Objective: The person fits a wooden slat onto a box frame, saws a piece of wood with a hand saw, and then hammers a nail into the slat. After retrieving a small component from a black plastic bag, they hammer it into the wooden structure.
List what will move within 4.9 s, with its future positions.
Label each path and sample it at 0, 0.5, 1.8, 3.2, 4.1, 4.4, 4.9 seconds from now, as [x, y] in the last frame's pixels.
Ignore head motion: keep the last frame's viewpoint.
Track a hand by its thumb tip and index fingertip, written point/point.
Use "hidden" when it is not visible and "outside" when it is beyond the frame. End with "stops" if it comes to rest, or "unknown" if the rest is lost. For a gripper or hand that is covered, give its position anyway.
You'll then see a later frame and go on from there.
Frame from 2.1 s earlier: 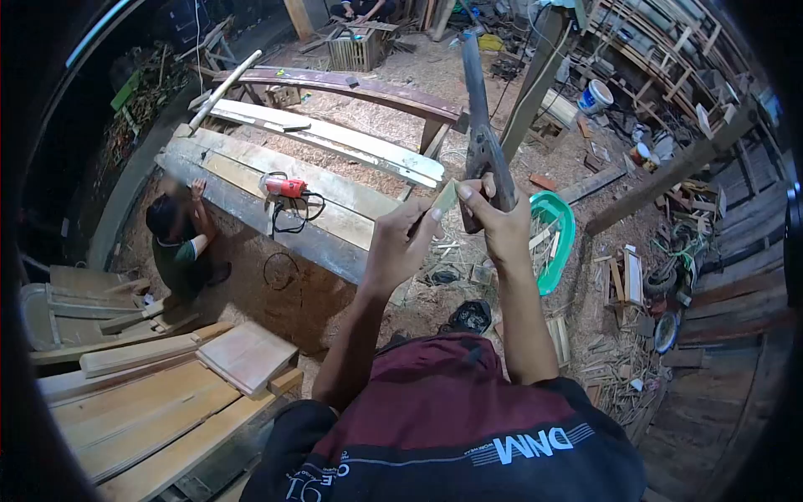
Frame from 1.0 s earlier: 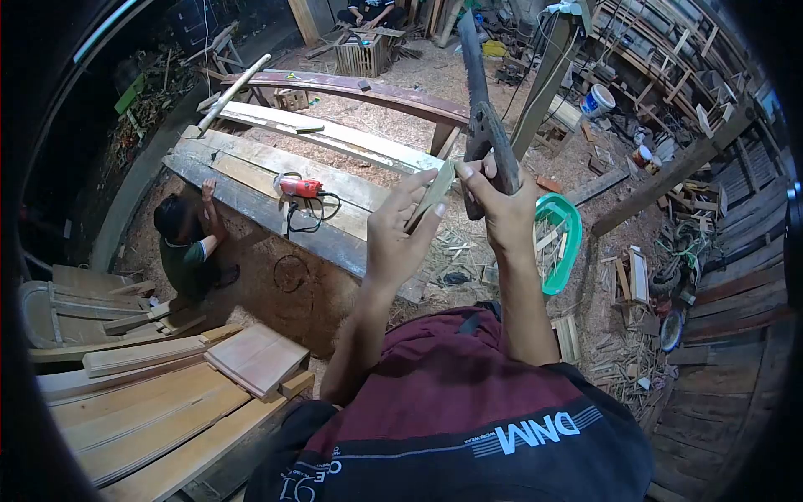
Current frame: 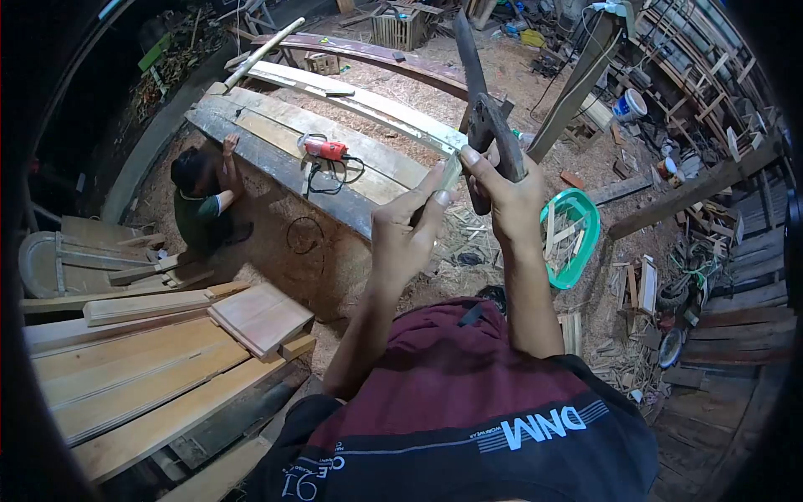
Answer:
hand saw: [481, 110] [527, 125] [460, 204] [455, 198] [458, 212] [453, 188] [456, 207]
thin wooden slat: [443, 183] [466, 170] [444, 188] stops
left hand: [439, 196]/[436, 167] [462, 183]/[466, 165] [436, 182]/[422, 173] stops
right hand: [468, 152]/[482, 172] [555, 153]/[531, 173] [464, 219]/[466, 229] [459, 212]/[460, 221] [462, 227]/[460, 234] [456, 203]/[456, 213] [460, 221]/[460, 230]

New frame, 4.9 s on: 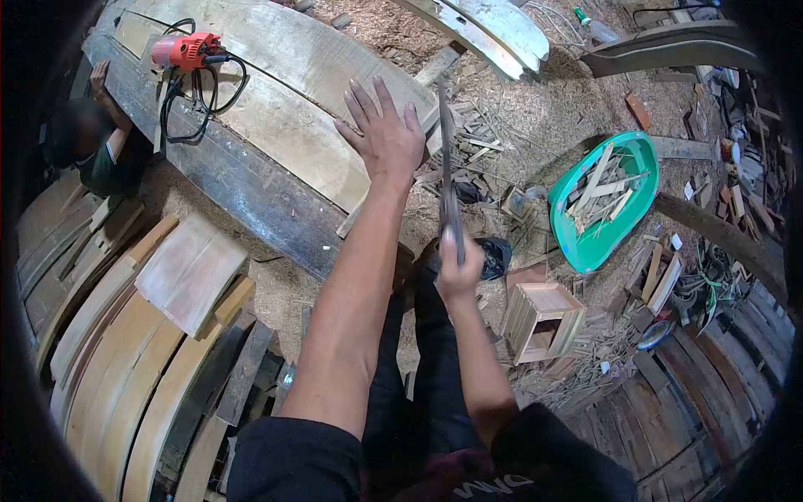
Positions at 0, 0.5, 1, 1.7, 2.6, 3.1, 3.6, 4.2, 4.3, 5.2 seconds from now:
hand saw: [448, 186] [454, 200] [449, 170] [449, 199] [453, 201] [450, 174] [448, 129] [448, 183] [448, 193] [461, 156]
thin wooden slat: [428, 123] [427, 124] [430, 122] [428, 124] hidden hidden [427, 123] [429, 124] [429, 120] [426, 96]
right hand: [447, 233]/[443, 246] [455, 257]/[447, 268] [450, 225]/[445, 239] [448, 255]/[441, 258] [453, 255]/[448, 269] [452, 229]/[447, 243] [451, 179]/[449, 200] [447, 235]/[441, 246] [449, 246]/[443, 256] [472, 211]/[468, 225]

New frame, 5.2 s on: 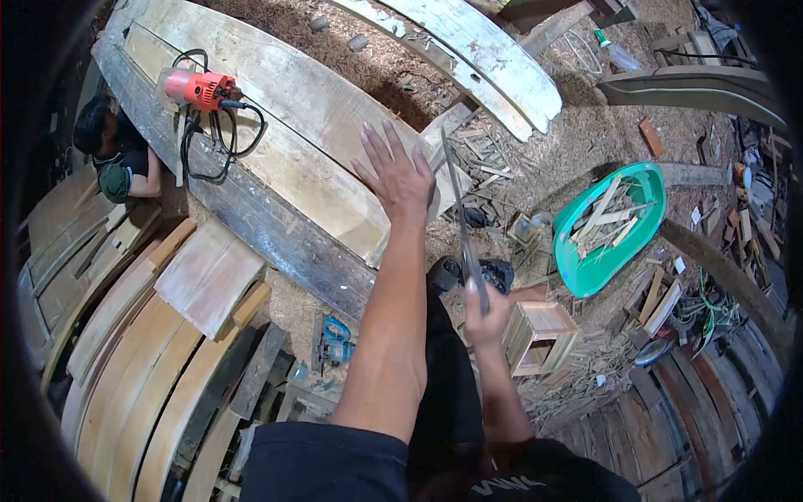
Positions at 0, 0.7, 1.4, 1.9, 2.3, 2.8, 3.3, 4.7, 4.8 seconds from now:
hand saw: [463, 228] [452, 178] [470, 203] [465, 217] [465, 231] [454, 201] [450, 187] [454, 175] [461, 189]
right hand: [468, 281]/[464, 289] [457, 229]/[459, 246] [477, 253]/[478, 272] [467, 275]/[475, 293] [469, 291]/[477, 308] [458, 254]/[461, 270] [448, 237]/[452, 255] [455, 230]/[456, 240] [456, 238]/[458, 248]

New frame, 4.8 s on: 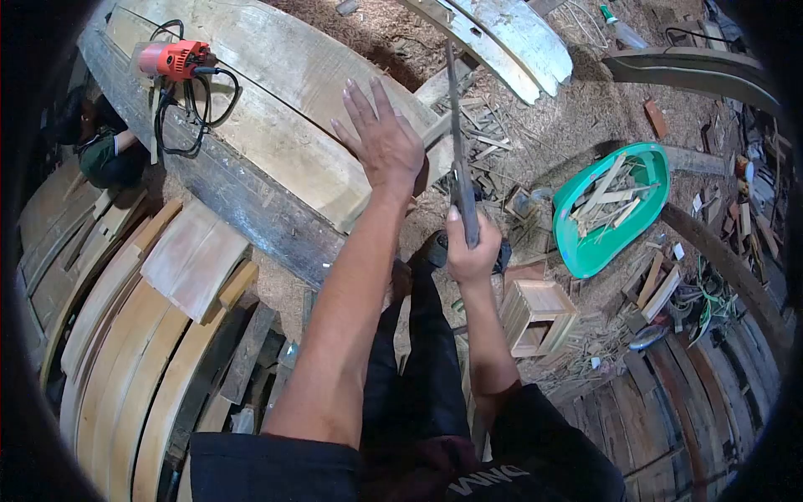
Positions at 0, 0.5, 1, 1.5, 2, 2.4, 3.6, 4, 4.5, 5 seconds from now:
hand saw: [458, 153] [459, 153] [463, 172] [466, 173] [457, 179] [458, 223] [465, 185] [477, 198] [512, 163] [497, 178]
thin wooden slat: [433, 133] [434, 139] [445, 142] [450, 141] [442, 152] [442, 149] [448, 157] [460, 169] [441, 197] [423, 218]
left hand: [401, 115]/[370, 80] [410, 112]/[374, 80] [422, 116]/[381, 85] [440, 121]/[405, 86] [427, 136]/[394, 102] [427, 132]/[395, 98] [429, 135]/[397, 98] [440, 149]/[410, 112] [411, 160]/[408, 132] [425, 230]/[430, 207]
right hand: [453, 209]/[454, 221] [453, 212]/[454, 229] [450, 220]/[452, 237] [457, 223]/[453, 240] [450, 228]/[451, 242] [454, 274]/[455, 285] [459, 242]/[461, 255] [465, 243]/[462, 258] [465, 183]/[471, 188] [444, 198]/[450, 204]

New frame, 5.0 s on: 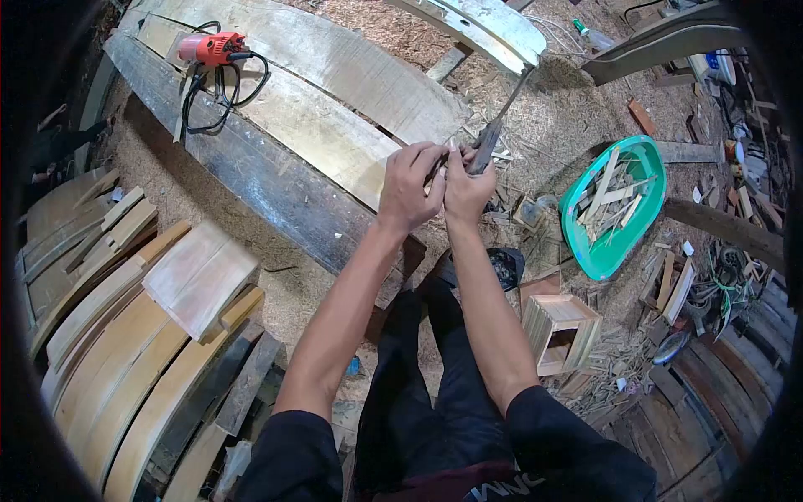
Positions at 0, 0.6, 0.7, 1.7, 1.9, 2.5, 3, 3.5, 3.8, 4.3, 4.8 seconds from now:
hand saw: [499, 119] [492, 169] [478, 165] [450, 122] [466, 167] [454, 106] [458, 127] [471, 135] [467, 136] [458, 152] [452, 109]
thin wooden slat: [437, 163] [432, 105] [431, 108] [424, 112] [427, 114] [433, 118] [440, 107] [455, 117] [450, 116] [436, 99] [438, 96]
left hand: [440, 173]/[443, 146] [426, 123]/[413, 92] [421, 119]/[405, 89] [405, 115]/[378, 89] unknown
right hand: [454, 143]/[461, 152] [471, 213]/[475, 227] [469, 213]/[469, 225] [463, 169]/[468, 192] [484, 225]/[482, 244] [470, 152]/[468, 174] [468, 176]/[470, 194] [484, 189]/[481, 206] [476, 188]/[473, 207] [469, 208]/[468, 223] [469, 163]/[463, 179]

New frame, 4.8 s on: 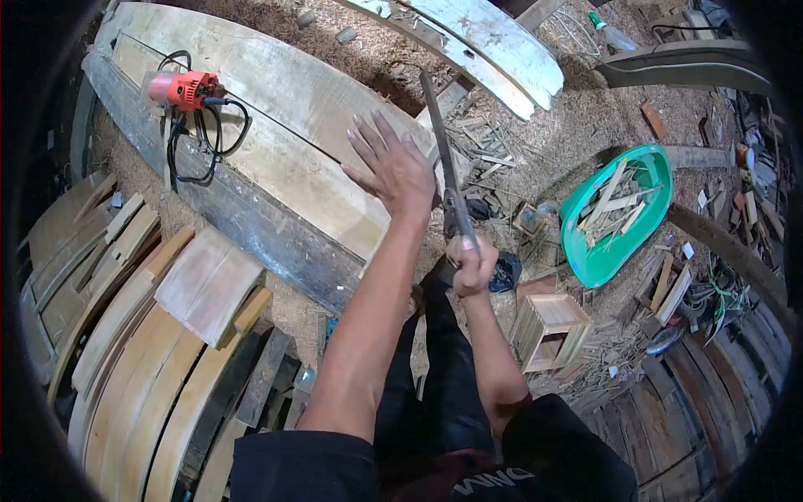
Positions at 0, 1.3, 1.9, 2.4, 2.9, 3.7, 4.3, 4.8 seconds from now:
hand saw: [449, 173] [453, 207] [454, 215] [454, 215] [449, 186] [456, 234] [455, 211] [449, 181]
right hand: [463, 240]/[456, 252] [462, 266]/[462, 278] [462, 276]/[463, 287] [461, 283]/[464, 293] [462, 251]/[461, 265] [461, 298]/[460, 307] [464, 275]/[465, 285] [462, 242]/[463, 256]

